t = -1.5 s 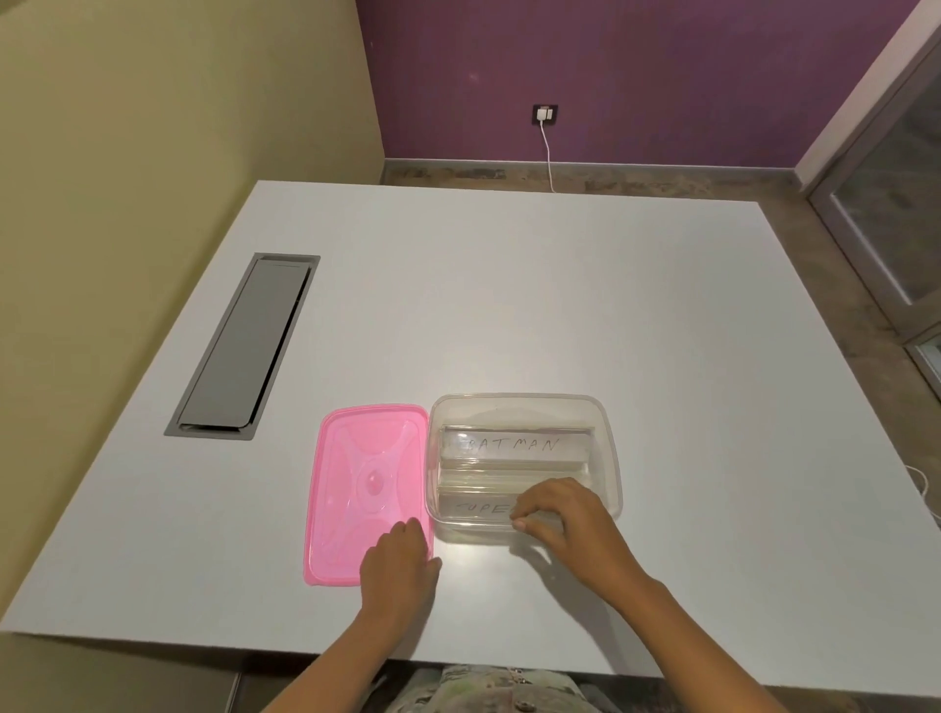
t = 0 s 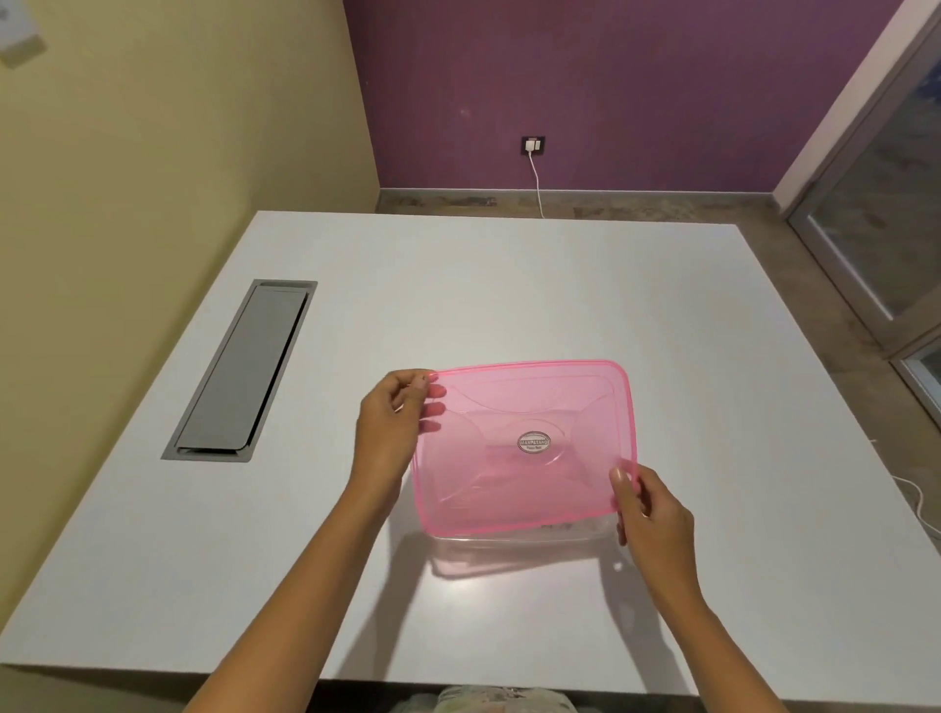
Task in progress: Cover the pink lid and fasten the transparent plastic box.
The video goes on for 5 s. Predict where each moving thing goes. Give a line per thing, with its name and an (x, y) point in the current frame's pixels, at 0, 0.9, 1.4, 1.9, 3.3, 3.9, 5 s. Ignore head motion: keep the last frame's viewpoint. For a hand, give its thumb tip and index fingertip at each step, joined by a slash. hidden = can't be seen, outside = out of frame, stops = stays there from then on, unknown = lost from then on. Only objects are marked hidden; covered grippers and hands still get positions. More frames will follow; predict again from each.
pink plastic lid: (525, 447) (517, 472) stops
left hand: (422, 381)/(437, 378) (443, 410)/(439, 403) (430, 435)/(426, 436) (429, 437)/(426, 445) (423, 435)/(422, 460) (417, 441)/(419, 463) (418, 441)/(420, 459)
right hand: (619, 474)/(609, 472) (597, 493)/(610, 518) (594, 394)/(580, 415) (596, 408)/(582, 422) (598, 413)/(587, 421) (596, 400)/(590, 417) (585, 439)/(601, 453)

